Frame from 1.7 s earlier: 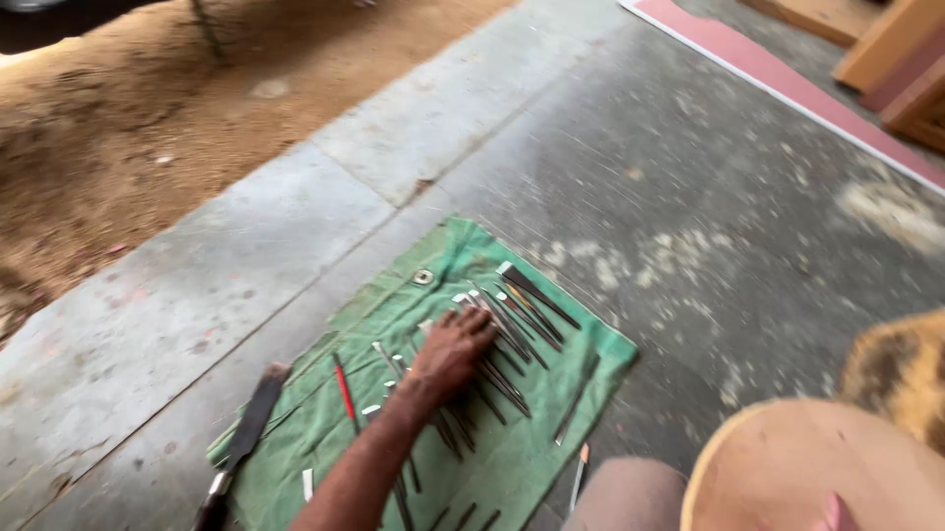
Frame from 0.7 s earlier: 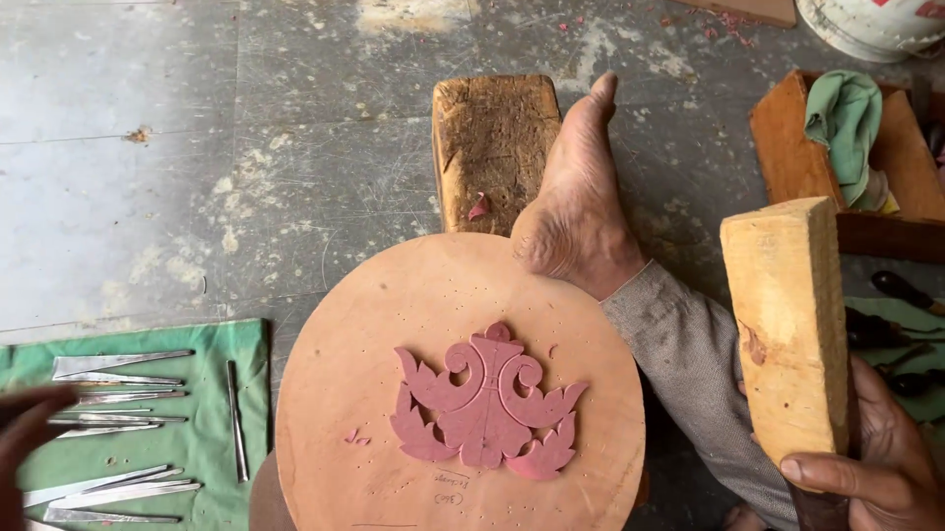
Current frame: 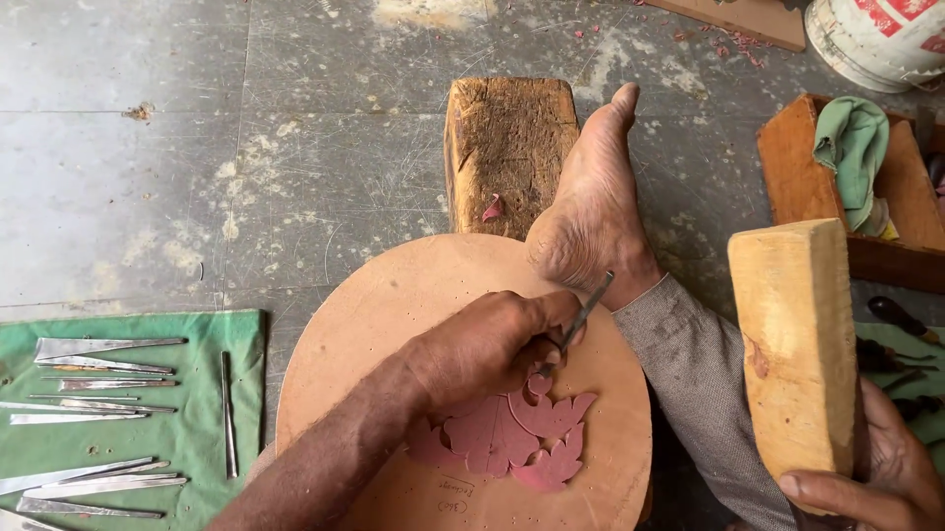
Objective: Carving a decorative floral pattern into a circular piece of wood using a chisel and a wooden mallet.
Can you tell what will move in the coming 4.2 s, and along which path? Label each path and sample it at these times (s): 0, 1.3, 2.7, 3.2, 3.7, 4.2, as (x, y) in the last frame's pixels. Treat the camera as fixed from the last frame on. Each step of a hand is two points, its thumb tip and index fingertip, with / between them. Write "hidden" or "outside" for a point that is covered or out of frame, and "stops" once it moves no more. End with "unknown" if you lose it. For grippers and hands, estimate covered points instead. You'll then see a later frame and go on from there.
wooden mallet: (797, 354) (745, 369) (867, 325) (813, 352) (763, 366) (832, 370)
thin steel chisel: (579, 322) (592, 366) (599, 338) (600, 329) (606, 360) (608, 350)
left hand: (546, 359)/(568, 339) (547, 383)/(560, 372) (548, 371)/(585, 341) (553, 368)/(582, 347) (569, 382)/(580, 364) (557, 359)/(554, 361)
right hand: (793, 476)/(808, 365) (755, 466)/(828, 368) (805, 466)/(798, 422) (776, 456)/(826, 396) (768, 462)/(856, 361) (836, 394)/(934, 278)

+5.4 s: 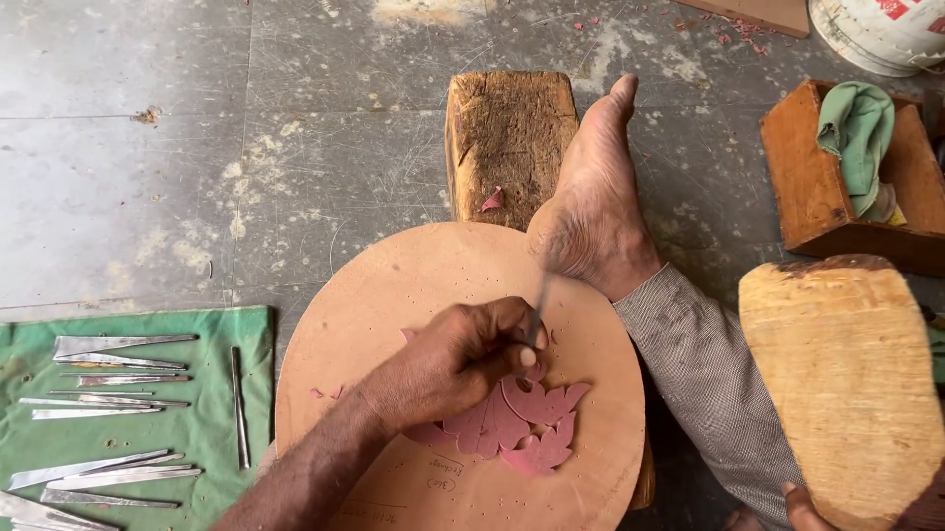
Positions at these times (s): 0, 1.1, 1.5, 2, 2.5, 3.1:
wooden mallet: (845, 391) (827, 387) (873, 336) (784, 363) (804, 396) (838, 450)
thin steel chisel: (540, 302) (572, 319) (582, 344) (585, 346) (579, 349) (138, 475)
left hand: (528, 363)/(542, 350) (535, 361)/(548, 344) (529, 370)/(565, 350) (534, 377)/(559, 357) (532, 370)/(563, 352) (217, 490)/(224, 472)
right hand: (549, 242)/(625, 88) (536, 224)/(622, 92) (649, 279)/(737, 136) (761, 470)/(852, 359) unknown

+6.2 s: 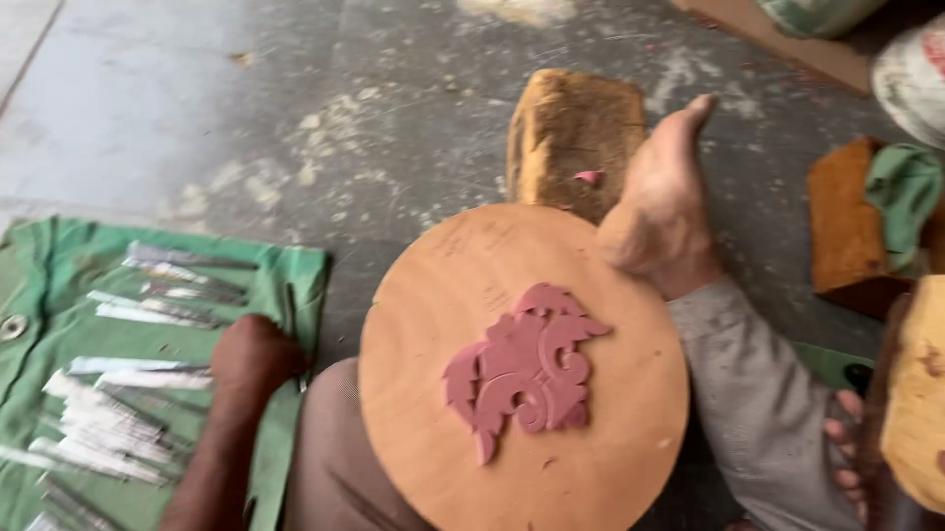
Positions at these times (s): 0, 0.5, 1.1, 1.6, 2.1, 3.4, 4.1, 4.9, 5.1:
wooden mallet: hidden hidden (873, 404) (877, 399) hidden (739, 318) (707, 336) (704, 348) (731, 342)
thin dark steel chisel: (292, 324) (346, 262) (559, 299) (568, 302) (576, 328) hidden hidden hidden (476, 307)
left hand: (305, 356)/(284, 352) (414, 302)/(400, 285) (567, 342)/(583, 327) (582, 359)/(571, 342) (588, 363)/(570, 354) (555, 373)/(554, 347) (524, 374)/(520, 371) (541, 370)/(553, 342) (532, 341)/(528, 311)

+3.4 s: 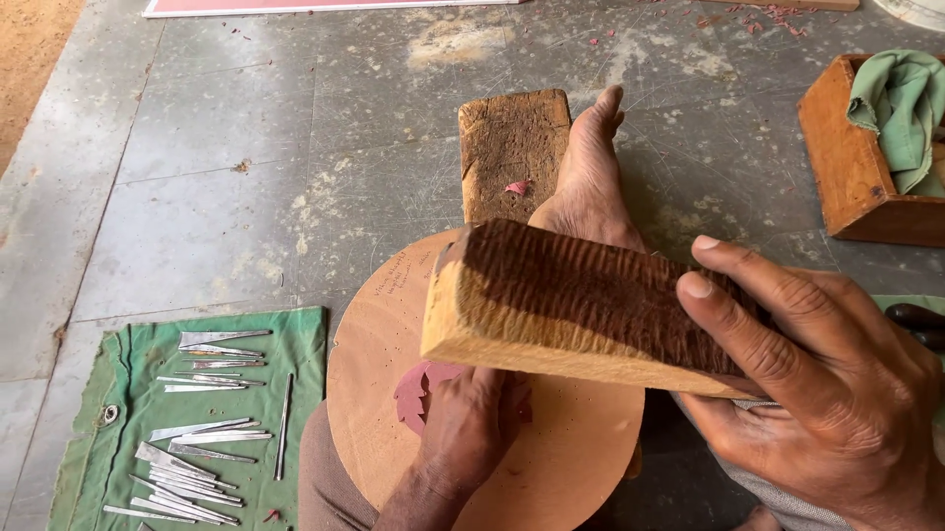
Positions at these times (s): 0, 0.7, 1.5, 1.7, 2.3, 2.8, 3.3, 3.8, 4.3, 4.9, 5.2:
wooden mallet: (605, 313) (602, 332) (604, 344) (631, 334) (639, 332) (556, 411) (611, 337) (611, 336) (593, 347) (599, 360) (648, 341)
thin dark steel chisel: hidden hidden hidden (432, 341) (459, 326) hidden hidden hidden hidden hidden (436, 339)
left hand: (520, 389)/(511, 365) (505, 395)/(501, 392) (509, 388)/(510, 360) (490, 363)/(480, 336) (489, 358)/(504, 352) (512, 376)/(495, 329) (508, 378)/(506, 370) (491, 383)/(504, 370) (506, 385)/(516, 354) (516, 383)/(522, 345) (465, 350)/(461, 330)
right hand: (670, 392)/(686, 276) (668, 388)/(656, 311) (672, 381)/(654, 318) (691, 405)/(709, 307) (693, 408)/(708, 302) (657, 406)/(674, 352) (690, 380)/(677, 315) (690, 383)/(705, 311) (674, 369)/(651, 325) (673, 377)/(649, 341) (707, 410)/(731, 322)

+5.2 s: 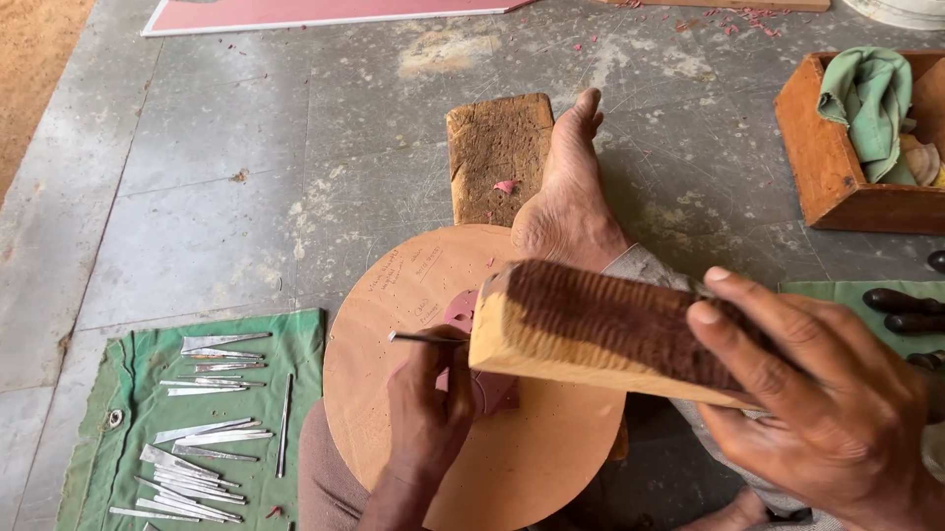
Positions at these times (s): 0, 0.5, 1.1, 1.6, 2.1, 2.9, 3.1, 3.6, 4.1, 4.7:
wooden mallet: (628, 335) (639, 329) (639, 328) (578, 332) (601, 320) (617, 320) (576, 343) (606, 327) (592, 326) (603, 329)
thin dark steel chisel: (428, 339) (467, 341) (478, 328) hidden hidden hidden hidden (462, 377) (454, 377) (444, 377)
left hand: (456, 349)/(452, 330) (485, 360)/(492, 361) (497, 368)/(494, 340) (512, 381)/(515, 350) (512, 382)/(501, 359) (506, 382)/(493, 335) (510, 384)/(508, 348) (495, 375)/(481, 348) (502, 383)/(497, 355) (490, 377)/(477, 360)
right hand: (688, 401)/(702, 312) (707, 395)/(710, 303) (701, 398)/(707, 303) (634, 384)/(672, 303) (665, 376)/(676, 290) (680, 393)/(708, 294) (645, 389)/(668, 316) (667, 381)/(679, 304) (652, 372)/(670, 301) (676, 364)/(666, 305)

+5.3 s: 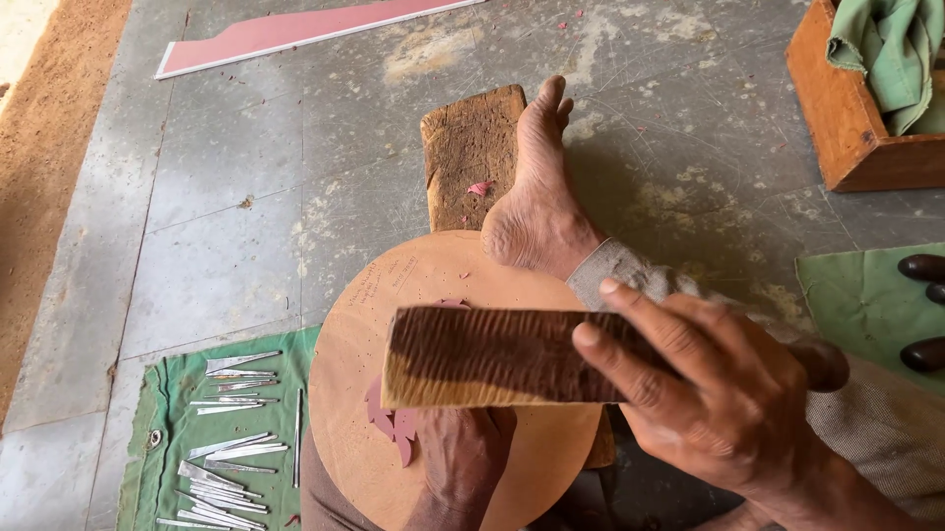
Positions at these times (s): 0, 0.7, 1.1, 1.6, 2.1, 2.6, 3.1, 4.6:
wooden mallet: (539, 357) (586, 338) (585, 335) (543, 355) (566, 329) (560, 327) (609, 301) (590, 319)
thin dark steel chisel: (433, 388) (426, 389) (431, 386) (435, 386) (439, 385) (440, 377) (442, 368) hidden
left hand: (502, 396)/(495, 385) (465, 380)/(437, 333) (469, 390)/(459, 358) (489, 396)/(489, 395) (473, 382)/(467, 379) (476, 394)/(477, 413) (469, 364)/(461, 367) (486, 381)/(474, 366)
right hand: (620, 359)/(593, 335) (648, 378)/(651, 312) (646, 383)/(652, 312) (618, 361)/(584, 326) (641, 366)/(631, 304) (619, 360)/(642, 296) (662, 360)/(682, 278) (646, 384)/(673, 286)

